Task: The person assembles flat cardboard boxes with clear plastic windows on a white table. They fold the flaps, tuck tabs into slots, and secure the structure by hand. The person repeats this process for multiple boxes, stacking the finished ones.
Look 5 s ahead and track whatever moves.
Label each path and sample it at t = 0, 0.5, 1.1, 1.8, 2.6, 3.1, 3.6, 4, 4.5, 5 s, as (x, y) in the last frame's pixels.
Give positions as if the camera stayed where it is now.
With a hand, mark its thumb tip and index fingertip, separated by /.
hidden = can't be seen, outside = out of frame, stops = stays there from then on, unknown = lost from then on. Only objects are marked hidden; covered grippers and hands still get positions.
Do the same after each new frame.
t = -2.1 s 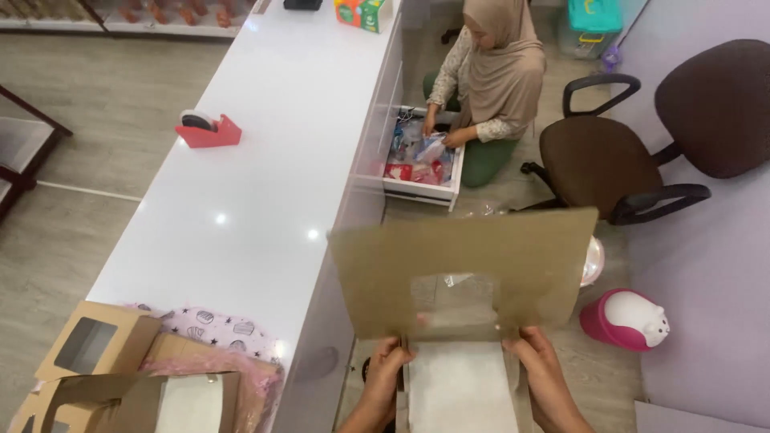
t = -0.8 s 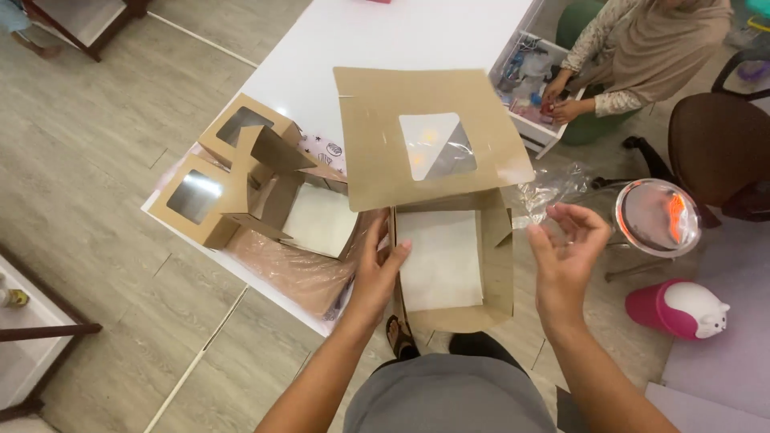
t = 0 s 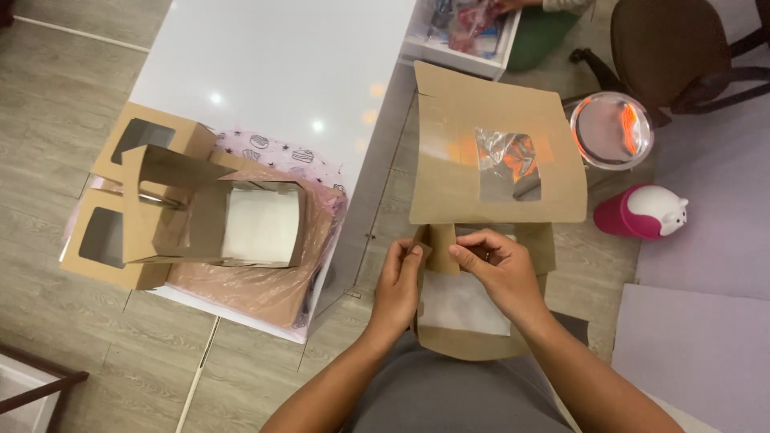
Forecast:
brown cardboard box with window lid: (491, 229) (593, 181) (684, 185) (605, 160) (395, 100) (333, 54) (310, 0) outside (174, 78) (227, 66)
left hand: (416, 247)/(425, 246) (526, 201)/(524, 205) (604, 160)/(595, 166) (539, 133)/(526, 145) (326, 97)/(335, 106) (315, 69)/(298, 72) (310, 46)/(265, 35) (285, 34)/(248, 35) (210, 123)/(223, 139) (231, 128)/(211, 124)
right hand: (453, 248)/(457, 241) (540, 212)/(535, 209) (621, 167)/(587, 182) (534, 141)/(523, 147) (343, 104)/(335, 95) (316, 74)/(308, 75) (299, 43)/(289, 54) (267, 45)/(259, 55) (228, 2)/outside (265, 15)/(276, 3)

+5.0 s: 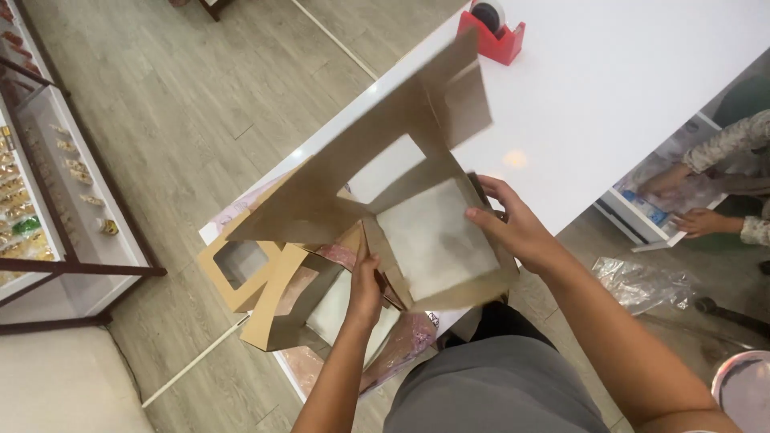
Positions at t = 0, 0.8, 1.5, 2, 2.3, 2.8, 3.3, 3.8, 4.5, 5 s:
brown cardboard box with window lid: (403, 204) (464, 252) (480, 238) (494, 203) (493, 204) (489, 211) (490, 196) (481, 203) (493, 189) (484, 173)
left hand: (375, 252)/(361, 223) (475, 221)/(470, 216) (478, 215)/(470, 216) (484, 187)/(479, 192) (488, 183)/(484, 188) (493, 190)/(485, 192) (500, 172)/(489, 188) (503, 176)/(492, 180) (529, 127)/(513, 152) (466, 196)/(454, 222)
right hand: (463, 207)/(477, 174) (470, 252)/(505, 232) (509, 203)/(510, 191) (512, 166)/(510, 163) (509, 182)/(507, 176) (512, 188)/(498, 180) (518, 172)/(506, 163) (512, 180)/(503, 166) (514, 186)/(499, 171) (512, 130)/(506, 126)

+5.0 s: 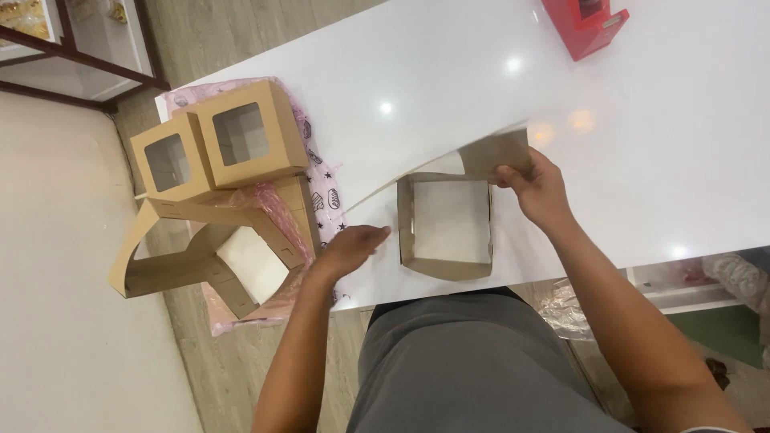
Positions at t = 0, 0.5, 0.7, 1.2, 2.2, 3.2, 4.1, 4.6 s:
brown cardboard box with window lid: (443, 198) (426, 188) (400, 197) (430, 205) (453, 186) (449, 205) (441, 205) (439, 208)
left hand: (393, 226)/(383, 233) (356, 224)/(370, 229) (368, 240)/(377, 248) (360, 265)/(364, 260) (399, 242)/(399, 233) (368, 215)/(351, 182) (379, 217)/(364, 192) (386, 227)/(380, 205)
right hand: (502, 166)/(499, 156) (456, 145)/(465, 113) (389, 201)/(387, 158) (413, 261)/(400, 242) (438, 240)/(424, 226) (467, 259)/(462, 264) (464, 261)/(451, 265) (469, 262)/(436, 233)

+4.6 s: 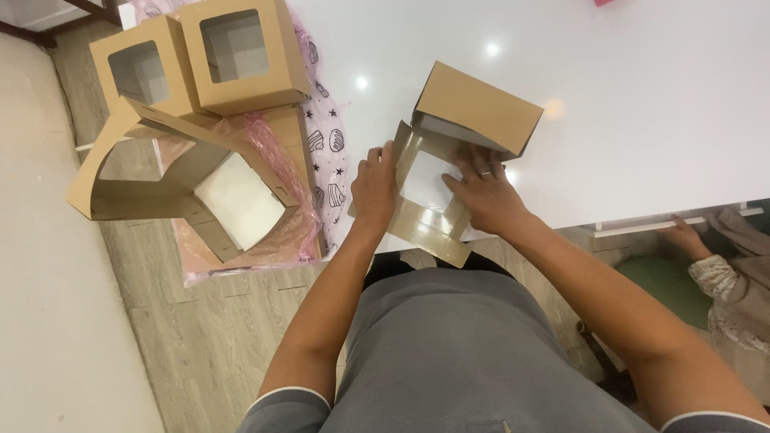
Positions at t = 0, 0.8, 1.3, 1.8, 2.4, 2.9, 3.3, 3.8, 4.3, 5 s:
brown cardboard box with window lid: (451, 154) (442, 175) (442, 195) (420, 198) (436, 177) (382, 209) (351, 204) (351, 200) (345, 172) (359, 179)
left hand: (393, 173)/(387, 148) (390, 204)/(403, 163) (363, 182)/(385, 151) (337, 143)/(351, 132) (411, 212)/(386, 131) (382, 231)/(350, 119) (316, 245)/(321, 160) (328, 215)/(322, 177) (301, 136)/(293, 92) (320, 242)/(295, 164)
right hand: (478, 212)/(447, 180) (425, 248)/(425, 179) (448, 194)/(459, 147) (469, 141)/(469, 110) (521, 246)/(491, 184) (386, 267)/(389, 202) (433, 219)/(416, 194) (433, 207)/(404, 185) (425, 217)/(416, 191) (368, 230)/(351, 201)

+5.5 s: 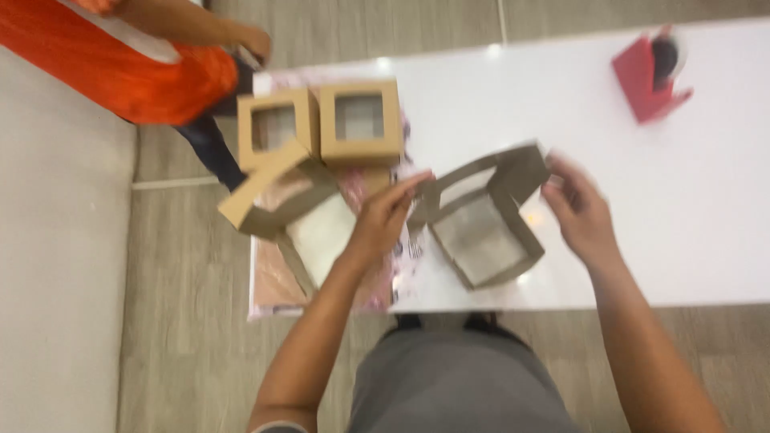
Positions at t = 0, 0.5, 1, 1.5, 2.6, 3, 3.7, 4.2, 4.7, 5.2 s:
brown cardboard box with window lid: (479, 216) (483, 242) (481, 250) (480, 252) (501, 246) (497, 247) (507, 245) (507, 246) (512, 249) (520, 244)
left hand: (412, 194)/(428, 172) (430, 195)/(443, 183) (441, 218)/(445, 175) (440, 208)/(443, 199) (462, 243)/(463, 204) (452, 231)/(453, 219) (483, 235)/(482, 225) (481, 240)/(480, 229) (485, 247)/(481, 236) (487, 245)/(490, 235)
right hand: (547, 187)/(556, 158) (517, 224)/(516, 210) (537, 213)/(538, 222) (557, 205)/(536, 210) (469, 229)/(485, 240) (478, 234)/(488, 232) (491, 233)/(501, 237) (487, 238)/(494, 243) (492, 247)/(499, 251) (496, 246)/(503, 252)

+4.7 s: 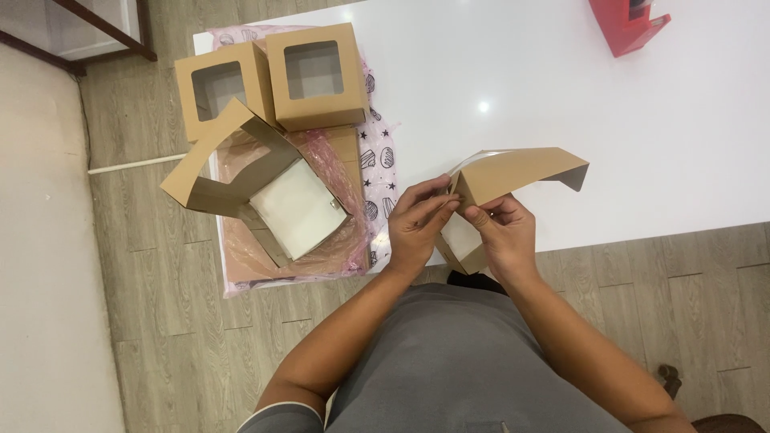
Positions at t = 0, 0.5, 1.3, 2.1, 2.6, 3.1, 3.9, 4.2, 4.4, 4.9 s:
brown cardboard box with window lid: (487, 204) (495, 198) (494, 200) (503, 193) (500, 190) (484, 196) (462, 198) (455, 211) (454, 211) (468, 218)
left hand: (459, 205)/(454, 194) (460, 203)/(463, 192) (453, 181)/(455, 168) (461, 203)/(449, 173) (453, 195)/(447, 157) (430, 193)/(451, 155) (401, 188)/(432, 146) (403, 194)/(428, 152) (409, 192)/(436, 159) (424, 170)/(457, 158)
right hand: (467, 204)/(474, 207) (471, 203)/(478, 208) (459, 193)/(459, 188) (471, 188)/(468, 192) (463, 197)/(450, 191) (551, 185)/(541, 178) (492, 185)/(507, 174) (488, 198)/(496, 159) (505, 186)/(494, 166) (515, 187)/(507, 164)

